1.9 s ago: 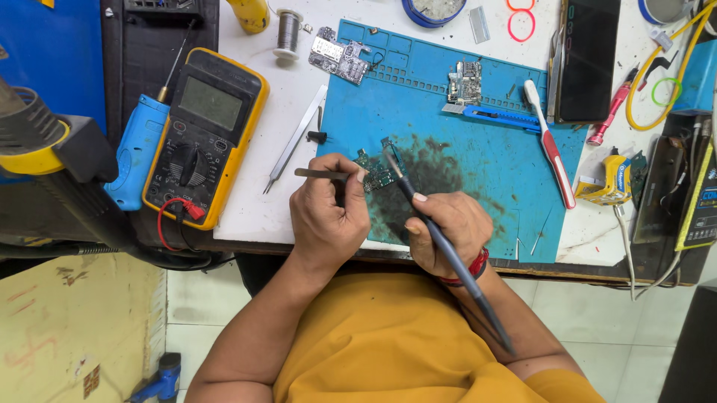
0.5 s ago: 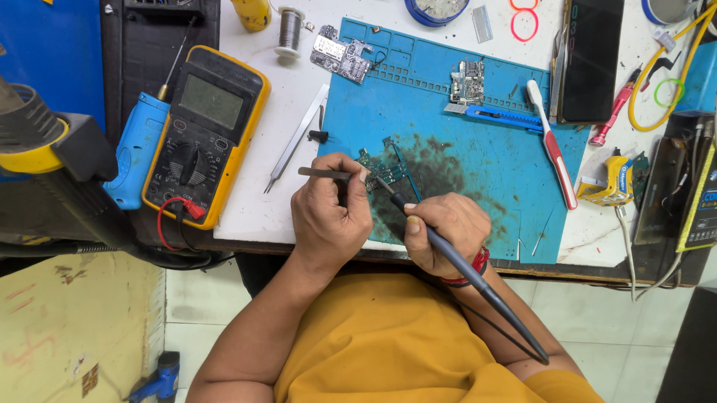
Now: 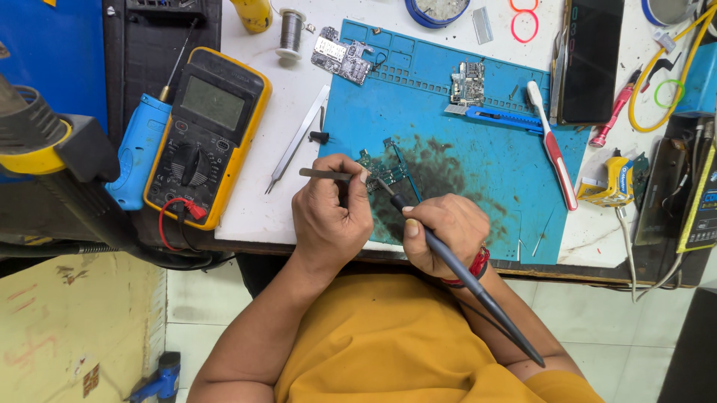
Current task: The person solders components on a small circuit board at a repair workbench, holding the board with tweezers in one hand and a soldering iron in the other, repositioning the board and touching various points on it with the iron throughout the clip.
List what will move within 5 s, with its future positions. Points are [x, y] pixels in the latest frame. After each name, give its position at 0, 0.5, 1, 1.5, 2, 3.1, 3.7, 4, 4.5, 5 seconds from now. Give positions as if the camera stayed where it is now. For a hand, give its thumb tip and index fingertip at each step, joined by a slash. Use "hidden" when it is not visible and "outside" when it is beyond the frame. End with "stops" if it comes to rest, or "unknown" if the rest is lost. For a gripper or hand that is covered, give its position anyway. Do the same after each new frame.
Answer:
dark grey soldering iron: [438, 246] [444, 242] [448, 241] [440, 228] [446, 209] [429, 184] [506, 192] [501, 198] [505, 209] [509, 215]
flat metal tweezers: [334, 175] [341, 171] [343, 170] [336, 155] [342, 136] [337, 149] [367, 154] [370, 167] [381, 179] [387, 184]
small green circuit board: [383, 172] [383, 172] [383, 172] [383, 172] [383, 172] [408, 174] [438, 207] stops
left hand: [364, 175]/[355, 170] [366, 166]/[358, 161] [372, 169]/[363, 164] [364, 152]/[356, 146] [371, 137]/[362, 130] [371, 144]/[358, 138] [395, 156]/[386, 150] [397, 168]/[388, 164] [404, 180]/[395, 174] [410, 185]/[401, 180]
right hand: [411, 215]/[413, 211] [415, 212]/[419, 208] [421, 212]/[425, 208] [412, 198]/[417, 194] [419, 181]/[424, 177] [414, 176]/[419, 153] [478, 175]/[472, 174] [466, 180]/[462, 183] [467, 189]/[463, 191] [471, 194]/[468, 195]

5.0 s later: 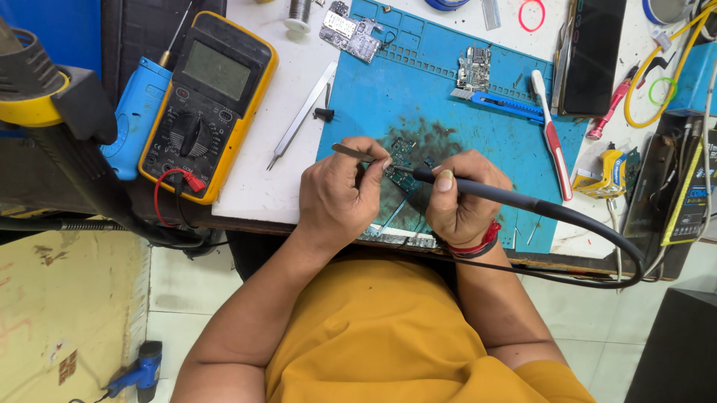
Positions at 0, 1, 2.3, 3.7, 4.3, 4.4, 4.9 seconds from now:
right hand: [444, 167]/[442, 171] [450, 177]/[451, 178] [458, 178]/[457, 177] [452, 174]/[452, 175] stops

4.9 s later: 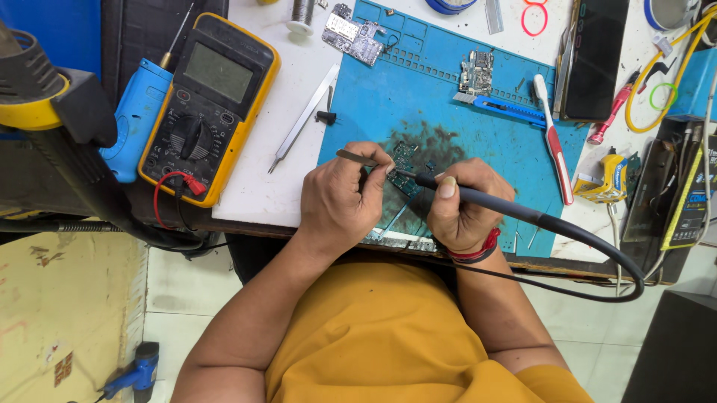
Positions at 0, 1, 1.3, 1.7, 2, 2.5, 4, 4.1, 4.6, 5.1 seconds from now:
dark grey soldering iron: [482, 198] [482, 199] [481, 199] [481, 200] [480, 200] [479, 200] [478, 203] [478, 203] [475, 203] [480, 220]
flat metal tweezers: [367, 161] [367, 161] [366, 161] [366, 162] [365, 161] [364, 163] [362, 164] [362, 164] [361, 164] [338, 161]
left hand: [389, 164]/[382, 158] [388, 163]/[379, 157] [387, 164]/[380, 158] [386, 163]/[379, 159] [386, 164]/[379, 158] [386, 165]/[379, 159] [384, 166]/[375, 160] [383, 166]/[376, 160] [382, 166]/[375, 160] [370, 163]/[361, 159]
right hand: [447, 175]/[447, 178] [448, 176]/[447, 177] [446, 175]/[447, 176] [447, 176]/[446, 177] [444, 176]/[444, 179] [444, 176]/[444, 179] [444, 178]/[443, 181] [444, 177]/[443, 180] [442, 181]/[441, 183] [459, 200]/[458, 196]

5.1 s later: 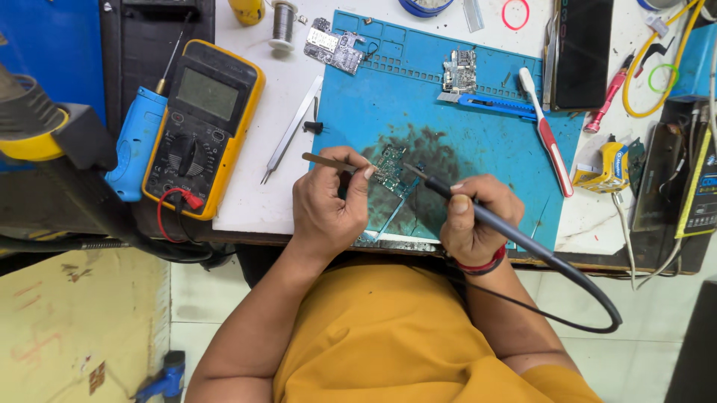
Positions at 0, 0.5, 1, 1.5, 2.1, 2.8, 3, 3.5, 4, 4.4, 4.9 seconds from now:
dark grey soldering iron: [484, 215] [458, 218] [456, 219] [456, 220] [461, 218] [395, 151] [394, 137] [463, 112] [472, 179] [468, 184] [468, 184]
flat metal tweezers: [339, 166] [337, 167] [337, 167] [336, 167] [336, 162] [285, 138] [282, 136] [323, 71] [358, 72] [370, 85] [373, 85]
small green circuit board: [391, 176] [391, 176] [391, 176] [391, 176] [391, 176] [375, 137] [369, 118] [381, 132] stops
left hand: [370, 165]/[361, 162] [365, 169]/[358, 165] [365, 168]/[358, 164] [365, 167]/[358, 163] [363, 164]/[356, 159] [311, 132]/[297, 127] [311, 130]/[300, 123] [349, 80]/[345, 72] [374, 103]/[373, 90] [383, 120]/[380, 108] [386, 121]/[381, 107]
right hand: [461, 196]/[461, 192] [427, 193]/[434, 198] [425, 193]/[432, 200] [424, 196]/[430, 201] [430, 192]/[432, 193] [394, 149]/[373, 125] [390, 139]/[373, 121] [429, 99]/[440, 73] [430, 160]/[433, 160] [426, 165]/[431, 165] [428, 167]/[430, 165]

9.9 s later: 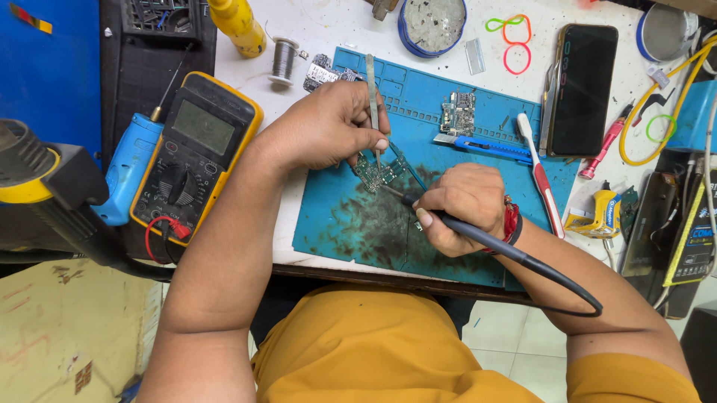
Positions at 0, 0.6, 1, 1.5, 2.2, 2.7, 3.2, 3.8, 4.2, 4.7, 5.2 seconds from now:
dark grey soldering iron: [462, 227] [458, 223] [461, 159] [393, 145] [445, 211] [457, 228] [453, 206] [437, 217] [439, 228] [444, 229] [445, 228]
flat metal tweezers: [373, 109] [369, 107] [357, 82] [271, 136] [296, 148] [327, 143] [342, 132] [333, 155] [330, 169] stops
small green circuit board: [381, 172] [381, 172] [381, 172] [377, 154] [380, 181] stops
left hand: [384, 143]/[382, 131] [376, 139]/[376, 129] [372, 114]/[371, 101] [302, 134]/[289, 128] [331, 149]/[330, 136] [357, 149]/[355, 141] [369, 142]/[367, 135] [355, 163]/[355, 157] [352, 172]/[351, 167] [353, 171]/[352, 165] [358, 174]/[356, 168]
right hand: [424, 207]/[427, 206] [425, 207]/[426, 204] [432, 138]/[432, 121] [360, 165]/[379, 115] [407, 187]/[419, 167] [418, 200]/[422, 198] [421, 184]/[424, 182] [407, 199]/[410, 193] [408, 209]/[411, 203] [412, 209]/[414, 203] [416, 211]/[419, 205]

